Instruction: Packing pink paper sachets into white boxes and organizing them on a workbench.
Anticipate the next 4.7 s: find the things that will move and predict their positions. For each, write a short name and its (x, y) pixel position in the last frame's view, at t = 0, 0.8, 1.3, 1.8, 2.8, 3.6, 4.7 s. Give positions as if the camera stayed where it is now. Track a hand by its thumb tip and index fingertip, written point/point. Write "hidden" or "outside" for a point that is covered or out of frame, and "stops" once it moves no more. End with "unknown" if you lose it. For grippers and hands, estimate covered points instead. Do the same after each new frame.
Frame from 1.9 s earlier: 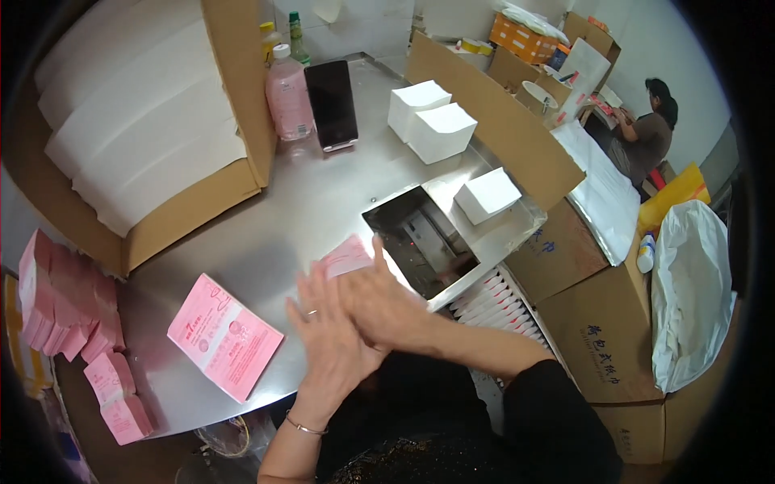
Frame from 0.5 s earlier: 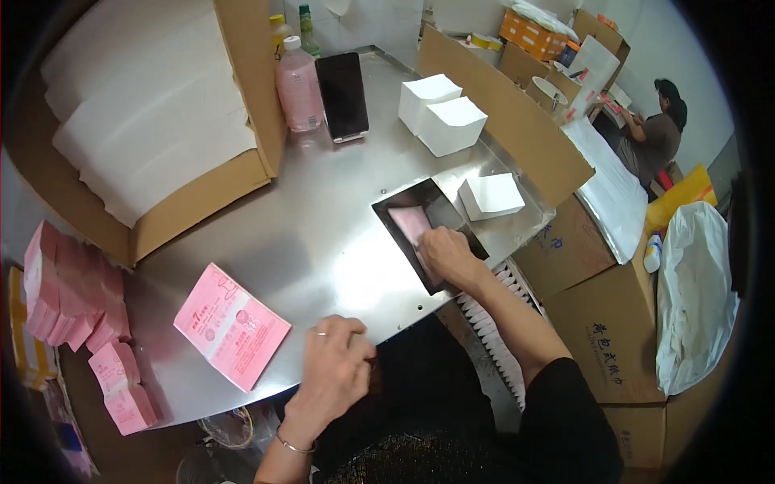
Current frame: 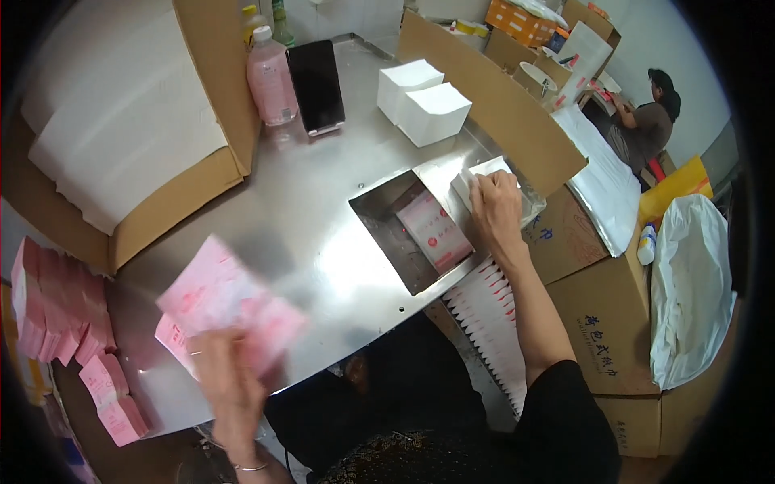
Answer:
pink printed wrapper: (232, 307) (326, 290) (361, 291) (368, 291) (347, 286) (429, 234) hidden
pink printed wrapper: hidden hidden hidden hidden hidden (209, 333) (343, 288)
small bundle of white tissues: hidden hidden hidden (479, 171) (356, 319) hidden hidden
left hand: (246, 352)/(248, 337) (338, 321)/(324, 286) (359, 319)/(351, 291) (367, 322)/(360, 292) (352, 332)/(336, 285) (215, 365)/(210, 350) (363, 316)/(334, 290)
right hand: (477, 190)/(479, 183) (451, 211)/(457, 202) (480, 194)/(478, 175) (470, 187)/(469, 177) (365, 331)/(349, 310) (463, 194)/(469, 192) (464, 198)/(470, 195)

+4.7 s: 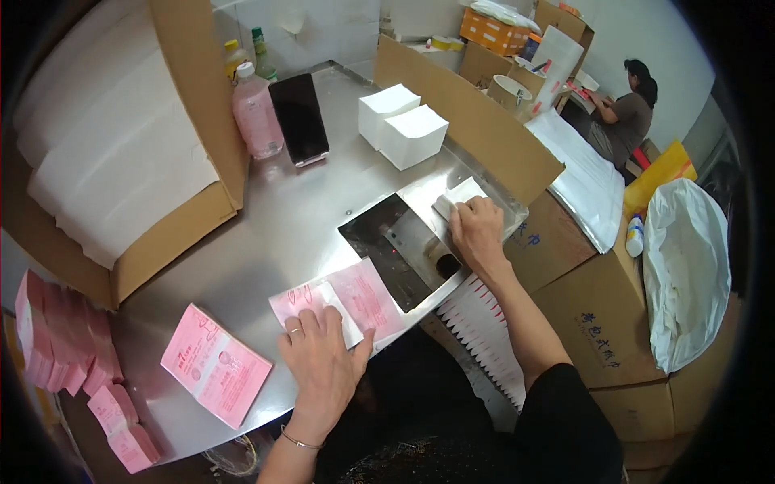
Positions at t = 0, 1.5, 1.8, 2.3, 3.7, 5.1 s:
pink printed wrapper: (339, 310) (391, 250) (416, 250) hidden hidden hidden
pink printed wrapper: hidden hidden (215, 357) (335, 308) (339, 310) (424, 253)
short stack of white tissues: (461, 202) (461, 202) (459, 213) (344, 335) hidden hidden
tall stack of white tissues: (414, 137) (414, 137) (414, 137) (414, 137) (458, 186) (460, 190)
tall stack of white tissues: (385, 111) (385, 111) (385, 111) (385, 111) (432, 155) (432, 155)
left hand: (361, 335)/(331, 312) (355, 368)/(359, 348) (219, 390)/(211, 374) (352, 351)/(325, 313) (360, 335)/(323, 315) unknown
right hand: (450, 213)/(456, 209) (395, 258)/(404, 263) (442, 231)/(454, 218) (355, 348)/(342, 332) (445, 191)/(455, 184) (361, 268)/(366, 267)

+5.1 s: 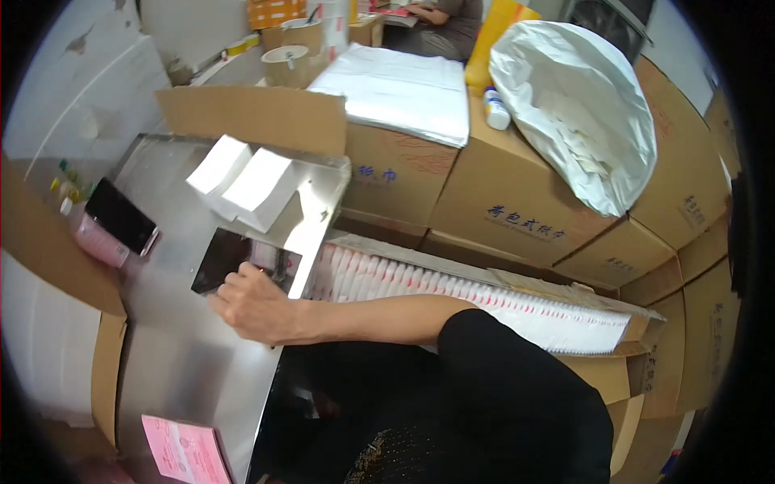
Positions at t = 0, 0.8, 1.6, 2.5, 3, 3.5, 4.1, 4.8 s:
pink printed wrapper: hidden hidden hidden (239, 374) (243, 345) (242, 344) (248, 345) (276, 264)
right hand: (230, 312)/(231, 309) (260, 206)/(267, 186) (263, 193)/(273, 191) (277, 191)/(276, 185) (252, 358)/(240, 350) (270, 195)/(275, 186) (264, 363)/(241, 357) (272, 193)/(277, 187)

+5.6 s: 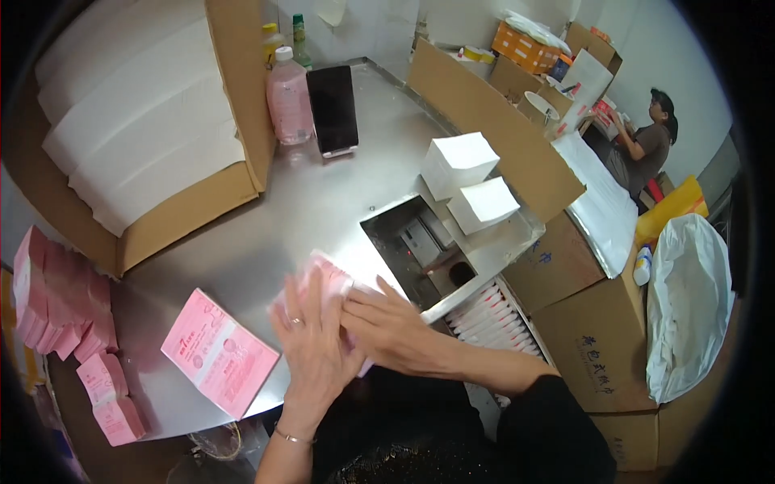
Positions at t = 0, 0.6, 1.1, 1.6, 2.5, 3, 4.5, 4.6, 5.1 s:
pink printed wrapper: (327, 309) (362, 308) (368, 266) (433, 254) hidden hidden hidden hidden hidden
pink printed wrapper: hidden hidden hidden (219, 343) (359, 304) (344, 319) (433, 255) (433, 255) hidden
pink printed wrapper: hidden hidden hidden hidden hidden hidden hidden (221, 316) (356, 303)
stack of pink printed wrappers: (220, 353) (220, 353) (220, 353) (220, 353) (220, 353) (220, 353) (218, 321) (221, 319) (219, 330)
small bundle of white tissues: hidden hidden hidden (489, 194) (363, 345) hidden hidden hidden hidden
small bundle of white tissues: hidden hidden hidden hidden hidden hidden hidden (487, 207) (370, 317)
left hand: (361, 333)/(338, 294) (364, 329)/(345, 307) (366, 346)/(358, 295) (227, 392)/(217, 375) (356, 356)/(340, 309) (365, 338)/(337, 303) (231, 359)/(215, 326) (224, 354)/(213, 327) (366, 351)/(359, 315)
right hand: (367, 317)/(358, 305) (484, 211)/(481, 195) (372, 281)/(369, 272) (473, 209)/(480, 203) (374, 353)/(356, 339) (474, 223)/(481, 207) (474, 219)/(481, 214) (475, 216)/(482, 220) (400, 315)/(387, 296)

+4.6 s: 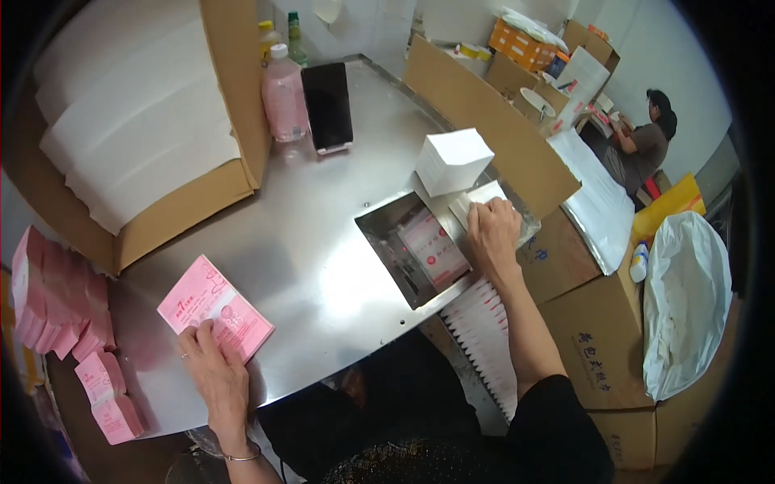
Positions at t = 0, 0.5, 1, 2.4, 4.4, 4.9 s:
pink printed wrapper: (216, 309) (351, 294) (345, 302) (419, 238) hidden hidden
pink printed wrapper: hidden hidden hidden hidden (371, 305) (388, 246)
small bundle of white tissues: (483, 197) (366, 308) hidden hidden hidden hidden
left hand: (219, 347)/(207, 320) (361, 342)/(354, 306) (342, 327)/(332, 293) (265, 361)/(267, 351) (364, 333)/(348, 305) (343, 348)/(338, 305)
right hand: (471, 207)/(478, 210) (396, 306)/(383, 287) (444, 235)/(447, 216) (438, 237)/(441, 229) (446, 258)/(439, 235) (386, 248)/(387, 243)

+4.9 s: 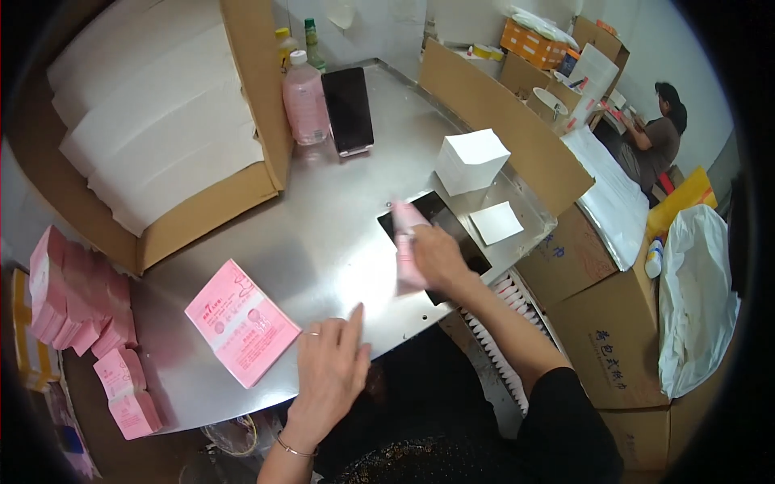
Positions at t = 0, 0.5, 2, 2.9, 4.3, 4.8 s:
pink printed wrapper: (409, 247) (447, 244) hidden hidden hidden hidden
pink printed wrapper: hidden (242, 305) (368, 267) (370, 284) (454, 245) hidden
pink printed wrapper: hidden hidden hidden hidden (237, 304) (330, 295)
tall stack of white tissues: (471, 161) (471, 161) (471, 161) (471, 161) (467, 162) (491, 192)
left hand: (365, 345)/(361, 302) (245, 330)/(223, 300) (390, 315)/(361, 267) (386, 315)/(355, 294) (230, 337)/(223, 320) (333, 336)/(342, 315)
right hand: (407, 249)/(407, 244) (481, 227)/(487, 226) (368, 296)/(364, 279) (469, 162)/(470, 154) (454, 179)/(467, 150) (485, 192)/(492, 188)

